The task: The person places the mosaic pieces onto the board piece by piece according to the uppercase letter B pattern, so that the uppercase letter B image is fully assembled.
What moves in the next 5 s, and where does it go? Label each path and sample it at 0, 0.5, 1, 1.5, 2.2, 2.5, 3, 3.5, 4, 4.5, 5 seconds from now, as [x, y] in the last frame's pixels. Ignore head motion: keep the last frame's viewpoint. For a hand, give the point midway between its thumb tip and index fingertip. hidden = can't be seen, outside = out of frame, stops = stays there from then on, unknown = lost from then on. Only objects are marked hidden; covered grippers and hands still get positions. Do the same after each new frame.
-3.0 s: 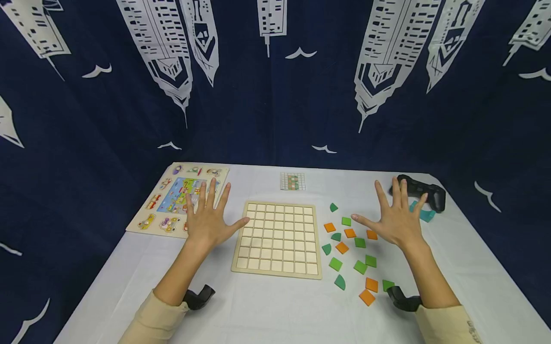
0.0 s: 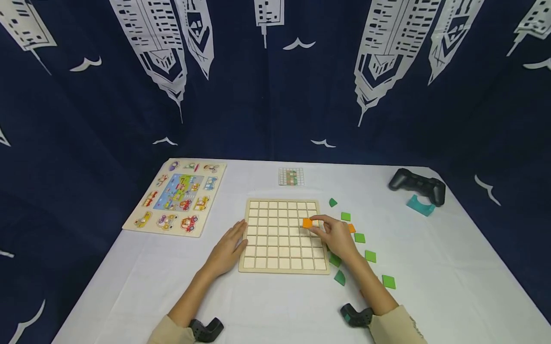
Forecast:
orange square tile: [307, 223] [276, 211] stops
light green square tile: [345, 216] [345, 216] [345, 216] [345, 216] [345, 215] [347, 214] [324, 211] [283, 220] [273, 220] stops
right hand: [316, 223] [283, 212] [280, 212] [317, 208] [355, 215] [356, 214] [334, 212] [292, 218] [281, 220] [286, 221] [327, 235]

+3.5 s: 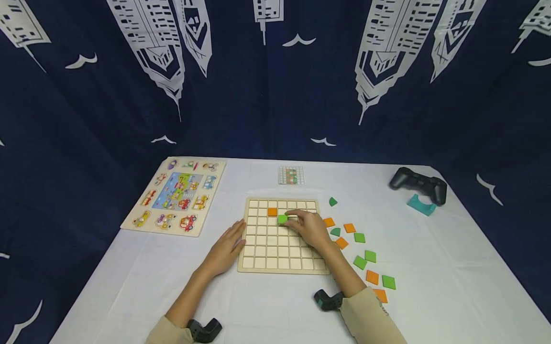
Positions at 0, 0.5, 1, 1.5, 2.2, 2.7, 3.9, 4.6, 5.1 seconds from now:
orange square tile: [372, 277] [372, 277] [372, 277] [372, 276] [372, 275] [373, 273] [282, 235] [272, 229] [272, 229]
right hand: [292, 218] [280, 219] [285, 221] [327, 235] [379, 275] [380, 275] [289, 235] [279, 229] [285, 230]

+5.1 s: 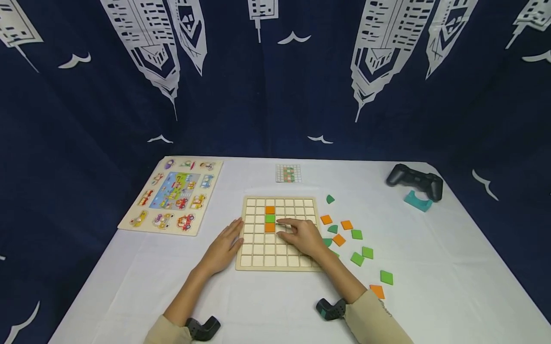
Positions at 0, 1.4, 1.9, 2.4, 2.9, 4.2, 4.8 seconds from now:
light green square tile: [387, 277] [387, 277] [386, 276] [388, 260] [337, 241] [270, 237] [269, 237]
right hand: [282, 228] [388, 262] [393, 277] [397, 261] [346, 244] [278, 238] [324, 253]

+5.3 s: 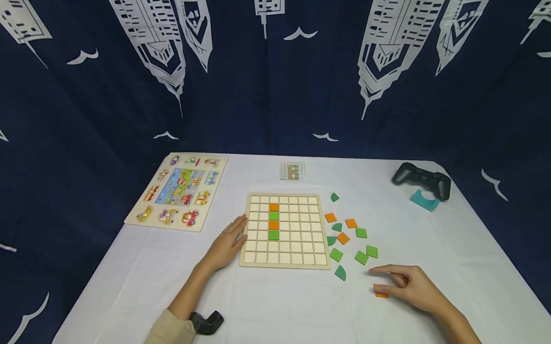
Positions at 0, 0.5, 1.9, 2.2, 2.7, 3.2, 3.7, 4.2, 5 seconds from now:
orange square tile: [381, 294] [380, 289] [285, 245] [274, 244] stops
light green square tile: [362, 258] [362, 258] [362, 258] [362, 258] [362, 258] [362, 258] [362, 258] [361, 258] [341, 254]
right hand: [377, 280] [384, 290] [292, 246] [278, 244] [277, 246] [308, 249] [361, 257] [366, 260] [346, 256]

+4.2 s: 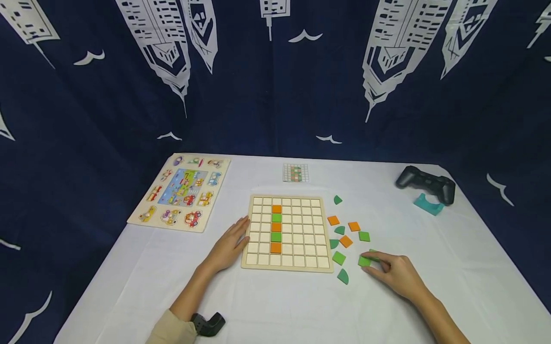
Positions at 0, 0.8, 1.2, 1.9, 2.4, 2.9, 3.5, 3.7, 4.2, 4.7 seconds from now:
light green square tile: [364, 261] [343, 257] [296, 255] [276, 258] stops
light green square tile: [364, 236] [364, 236] [364, 236] [364, 236] [364, 236] [364, 236] [364, 236] [364, 236] [364, 236] [320, 225]
right hand: [368, 263] [349, 259] [301, 257] [281, 259] [280, 260] [299, 242] [356, 219] [363, 225] [370, 237] [328, 226]

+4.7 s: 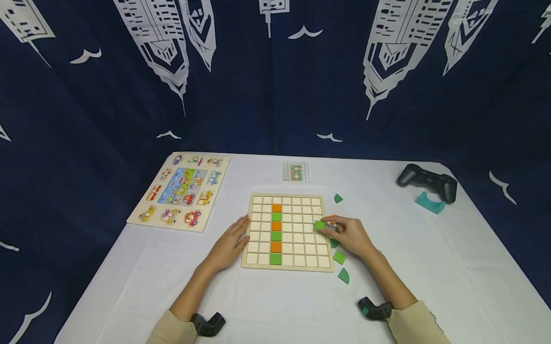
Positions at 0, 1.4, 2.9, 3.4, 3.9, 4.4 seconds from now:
light green square tile: [320, 225] [287, 209] stops
dark green quarter-circle tile: hidden hidden [348, 223] [347, 220] [320, 218] [298, 208]
right hand: [328, 225] [300, 207] [356, 224] [352, 221] [325, 217] [302, 208]

